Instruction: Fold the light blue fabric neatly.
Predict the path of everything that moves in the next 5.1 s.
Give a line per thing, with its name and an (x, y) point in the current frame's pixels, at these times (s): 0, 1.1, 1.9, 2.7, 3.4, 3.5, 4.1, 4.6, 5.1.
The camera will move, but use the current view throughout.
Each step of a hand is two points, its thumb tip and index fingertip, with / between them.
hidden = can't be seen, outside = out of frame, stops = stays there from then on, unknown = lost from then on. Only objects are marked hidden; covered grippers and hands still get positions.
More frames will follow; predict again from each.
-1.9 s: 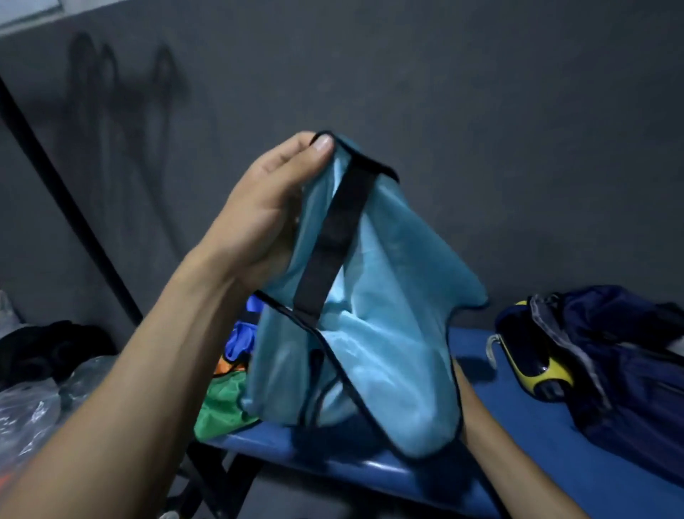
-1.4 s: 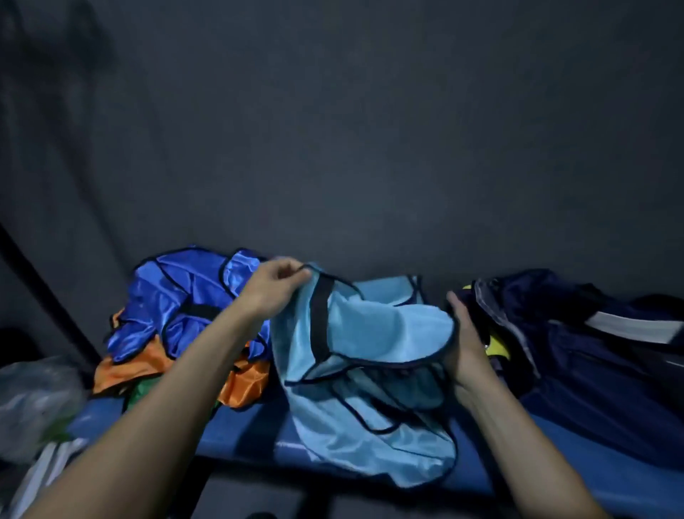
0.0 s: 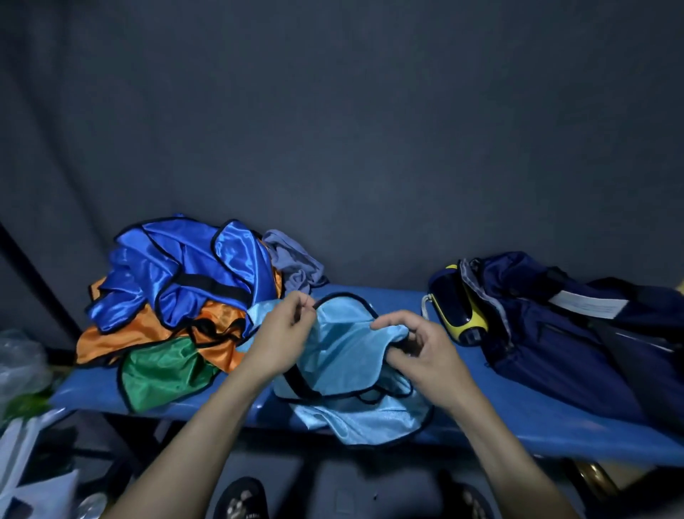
light blue satin bib with black trim: (347, 369) (340, 260) (357, 269) (365, 288) (336, 289) (334, 288) (363, 262) (339, 295) (324, 297)
left hand: (310, 310)/(313, 317) (315, 85)/(322, 100) (323, 85)/(337, 107) (361, 147)/(363, 112) (314, 106)/(322, 107) (314, 107)/(314, 97) (313, 82)/(318, 91) (323, 28)/(326, 45) (248, 80)/(253, 86)
right hand: (383, 348)/(373, 329) (373, 109)/(358, 97) (346, 95)/(348, 102) (342, 82)/(382, 121) (354, 121)/(376, 181) (353, 127)/(378, 174) (429, 29)/(437, 36) (382, 185)/(412, 208) (434, 175)/(448, 188)

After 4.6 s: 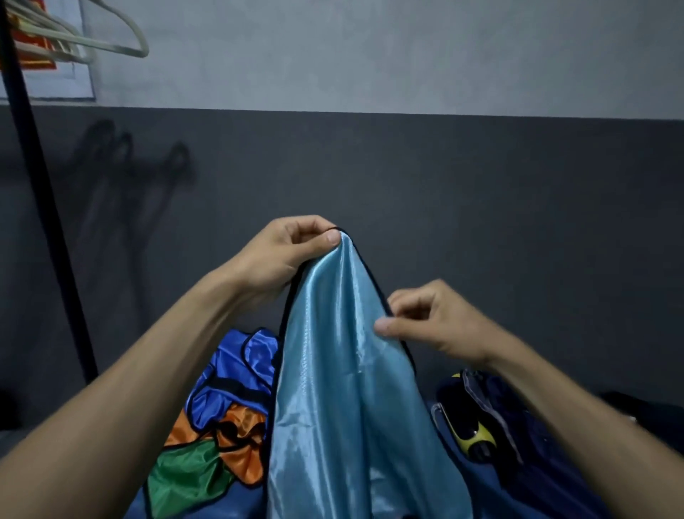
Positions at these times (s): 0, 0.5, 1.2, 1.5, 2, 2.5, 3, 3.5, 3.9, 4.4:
light blue satin bib with black trim: (347, 407) (336, 406) (381, 432) (333, 429) (327, 422) (348, 433) (362, 438) (354, 446) (358, 475) (361, 490)
left hand: (341, 238)/(342, 244) (293, 252)/(295, 255) (317, 299)/(314, 308) (291, 248)/(290, 256) (268, 247)/(268, 253) (267, 274)/(263, 273) (257, 289)/(262, 294) (274, 314)/(258, 327) (369, 328)/(367, 341) (365, 326)/(363, 333)
right hand: (377, 326)/(400, 340) (417, 314)/(428, 323) (435, 287)/(435, 301) (417, 362)/(428, 366) (453, 345)/(457, 355) (487, 326)/(483, 307) (492, 314)/(484, 320) (470, 341)/(469, 352) (374, 336)/(380, 353) (366, 326)/(372, 346)

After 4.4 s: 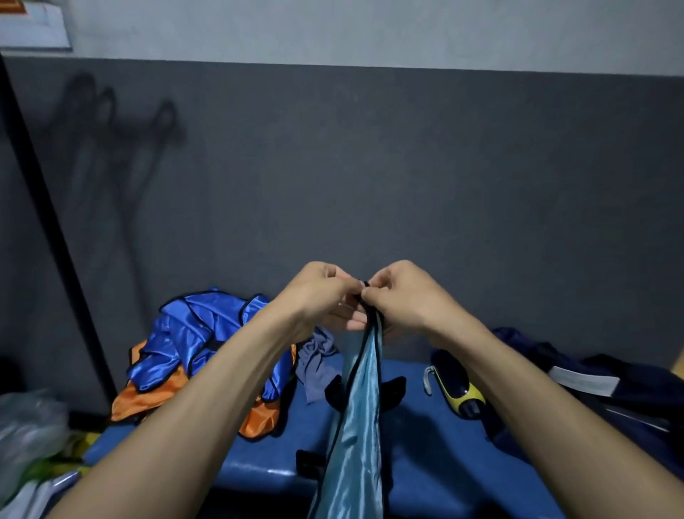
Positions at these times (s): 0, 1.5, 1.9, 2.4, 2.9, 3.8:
light blue satin bib with black trim: (356, 439) (383, 425) (424, 394) (395, 407) (398, 397) (396, 416)
left hand: (361, 287)/(359, 294) (345, 301)/(340, 286) (393, 307)/(395, 280) (356, 326)/(351, 322) (355, 316)/(340, 321) (351, 341)/(325, 333)
right hand: (362, 286)/(368, 307) (409, 300)/(398, 298) (433, 243)/(416, 245) (431, 257)/(412, 247) (420, 253)/(404, 240) (416, 261)/(415, 257)

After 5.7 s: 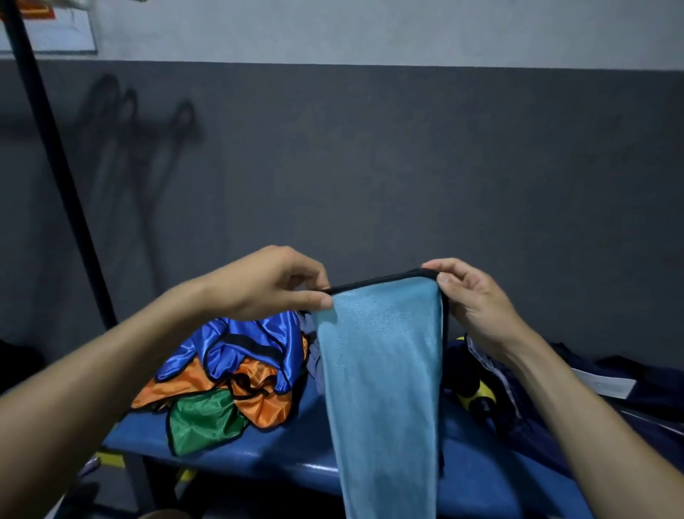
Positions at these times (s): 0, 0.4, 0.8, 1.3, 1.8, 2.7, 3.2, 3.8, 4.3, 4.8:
light blue satin bib with black trim: (385, 412) (328, 397) (343, 399) (356, 409) (330, 425) (353, 409) (343, 422) (330, 403) (341, 403) (349, 402)
left hand: (335, 299)/(315, 301) (342, 247)/(316, 241) (338, 233)/(331, 228) (337, 237)/(315, 236) (423, 266)/(393, 276) (262, 325)/(256, 344) (280, 353)/(280, 344) (408, 423)/(415, 410) (491, 478)/(496, 428) (486, 431)/(492, 431)
right hand: (435, 276)/(421, 269) (419, 280)/(405, 283) (430, 264)/(414, 250) (434, 255)/(418, 244) (452, 291)/(440, 291) (308, 317)/(298, 306) (284, 324)/(275, 315) (477, 426)/(484, 424) (511, 447)/(523, 457) (514, 441)/(519, 427)

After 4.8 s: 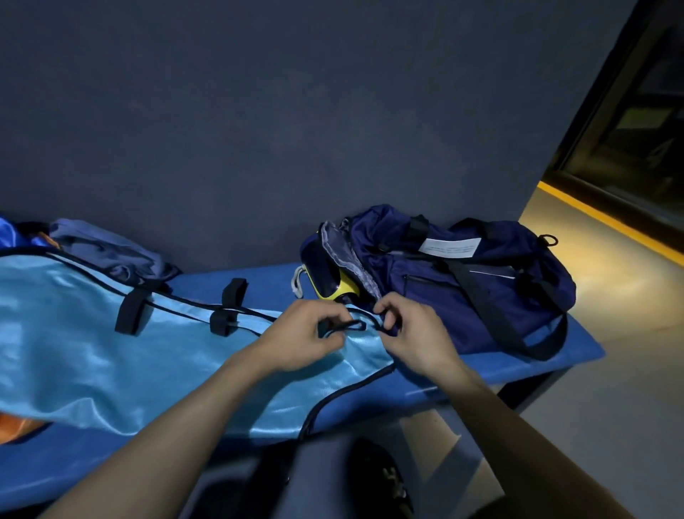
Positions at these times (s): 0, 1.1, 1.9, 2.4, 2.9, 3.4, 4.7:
light blue satin bib with black trim: (155, 358) (138, 364) (140, 369) (143, 368) (154, 365) (158, 363) (164, 372)
left hand: (344, 335)/(350, 334) (321, 323)/(323, 329) (315, 322)/(314, 327) (334, 312)/(330, 323) (357, 302)/(347, 315) (365, 311)/(355, 323) (364, 327)/(368, 304)
right hand: (375, 333)/(380, 317) (343, 282)/(335, 276) (334, 281)/(319, 284) (348, 300)/(337, 289) (369, 310)/(367, 290) (370, 310)/(381, 304) (387, 322)/(398, 308)

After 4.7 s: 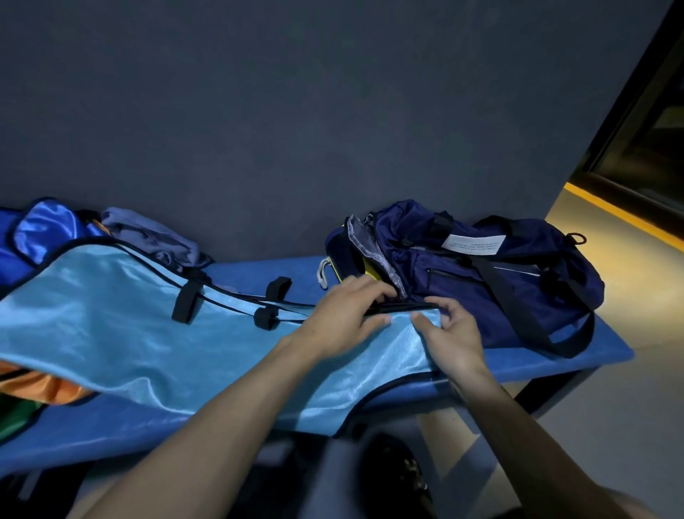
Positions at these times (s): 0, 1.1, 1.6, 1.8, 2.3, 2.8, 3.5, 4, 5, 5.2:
light blue satin bib with black trim: (203, 348) (203, 341) (204, 337) (203, 332) (206, 344) (275, 364) (266, 363) (275, 368) (195, 387) (234, 371)
left hand: (389, 315)/(393, 294) (281, 309)/(282, 296) (298, 308)/(300, 302) (297, 298)/(297, 297) (292, 323)/(297, 314) (282, 337)/(287, 325) (223, 273)/(222, 286) (285, 335)/(296, 319) (157, 342)/(167, 329) (134, 306)/(133, 334)
right hand: (411, 312)/(422, 299) (420, 316)/(424, 334) (424, 309)/(430, 305) (425, 304)/(423, 317) (433, 306)/(428, 324) (462, 302)/(468, 325) (453, 296)/(459, 318) (456, 296)/(466, 322) (176, 283)/(191, 299) (140, 310)/(153, 318)

